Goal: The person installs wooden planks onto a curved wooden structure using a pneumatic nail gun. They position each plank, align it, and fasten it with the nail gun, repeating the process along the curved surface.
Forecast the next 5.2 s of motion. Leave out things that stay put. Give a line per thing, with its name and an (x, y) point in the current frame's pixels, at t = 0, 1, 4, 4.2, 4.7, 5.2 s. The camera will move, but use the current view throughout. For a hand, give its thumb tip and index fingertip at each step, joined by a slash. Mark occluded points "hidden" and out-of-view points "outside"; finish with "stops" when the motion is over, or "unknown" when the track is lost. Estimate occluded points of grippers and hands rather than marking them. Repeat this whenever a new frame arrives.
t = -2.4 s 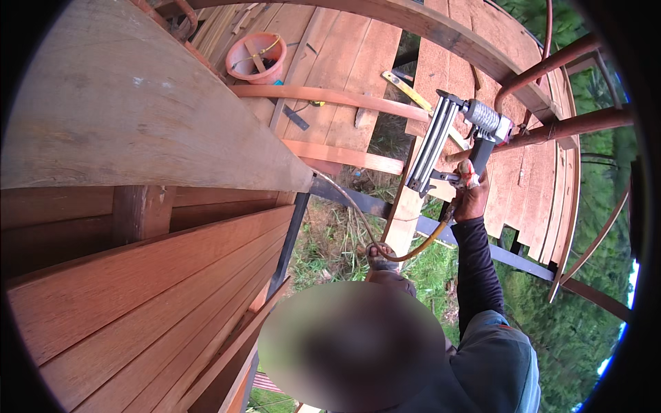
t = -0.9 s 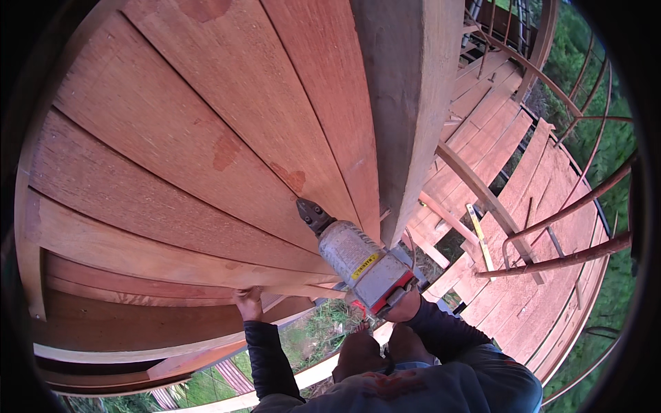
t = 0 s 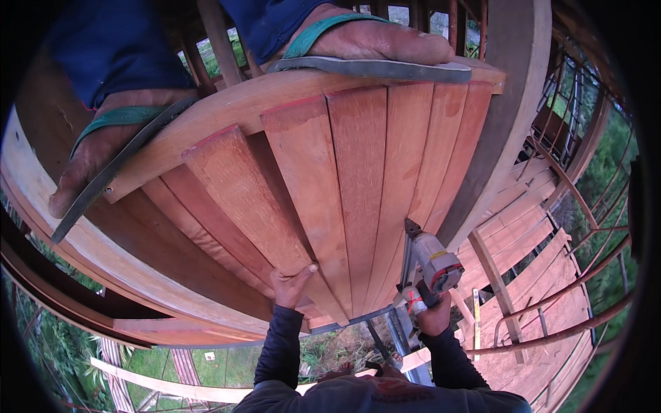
reddish wooden plank: (271, 229) (285, 201) (288, 209) (285, 208) stops
left hand: (314, 267)/(308, 261) (314, 229)/(300, 215) (313, 220)/(298, 202) stops
right hand: (409, 295)/(414, 286) (408, 289)/(417, 282) (405, 285)/(414, 270) stops

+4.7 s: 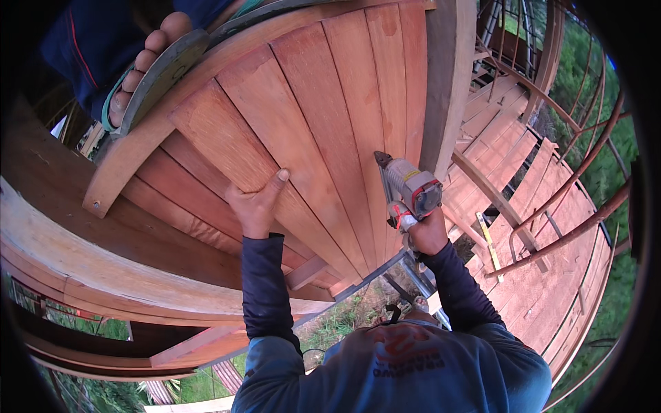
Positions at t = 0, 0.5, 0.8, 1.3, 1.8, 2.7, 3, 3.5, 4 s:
pneumatic nail gun: (409, 186) (409, 186) (409, 186) (410, 186) (413, 184) (410, 183) (373, 170) (300, 135) (294, 123)
right hand: (396, 210)/(401, 190) (397, 211)/(401, 190) (397, 211)/(402, 189) (397, 209)/(401, 195) (399, 208)/(403, 192) (395, 210)/(401, 195) (361, 219)/(368, 185) (306, 191)/(304, 160) (294, 187)/(292, 154)

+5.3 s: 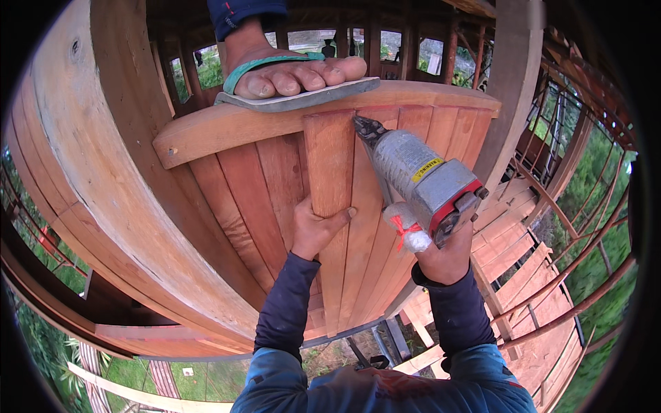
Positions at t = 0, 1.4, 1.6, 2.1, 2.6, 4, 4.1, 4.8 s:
pneumatic nail gun: (421, 180) (406, 179) (404, 179) (404, 179) (404, 182) (394, 179) (400, 177) (392, 187)
right hand: (397, 222)/(414, 191) (395, 224)/(405, 198) (395, 224)/(404, 199) (392, 225)/(400, 201) (389, 230)/(400, 202) (382, 229)/(394, 202) (385, 230)/(397, 201) (386, 238)/(398, 208)

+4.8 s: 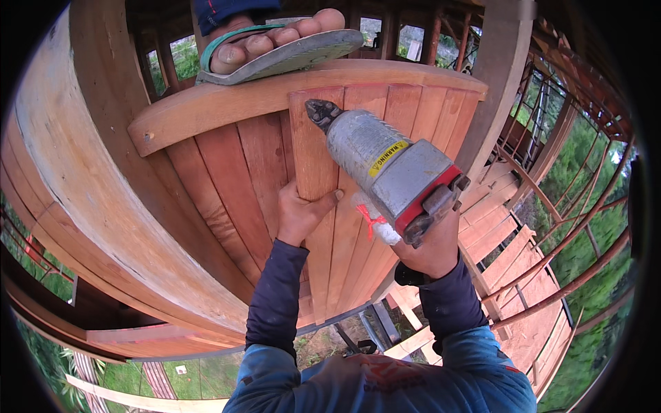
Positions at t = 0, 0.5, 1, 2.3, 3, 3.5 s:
pneumatic nail gun: (386, 167) (414, 213) (410, 221) (420, 223) (439, 272) (429, 300)
reddish wooden plank: (318, 188) (314, 191) (305, 198) (254, 187) (227, 215) (227, 268)
left hand: (339, 193)/(328, 178) (337, 194)/(326, 182) (331, 208)/(320, 199) (315, 299)/(307, 289) (312, 300)/(306, 292) (306, 302)/(296, 296)
right hand: (382, 221)/(393, 189) (400, 240)/(407, 223) (398, 246)/(405, 235) (400, 256)/(409, 236) (411, 294)/(424, 276) (417, 311)/(424, 303)

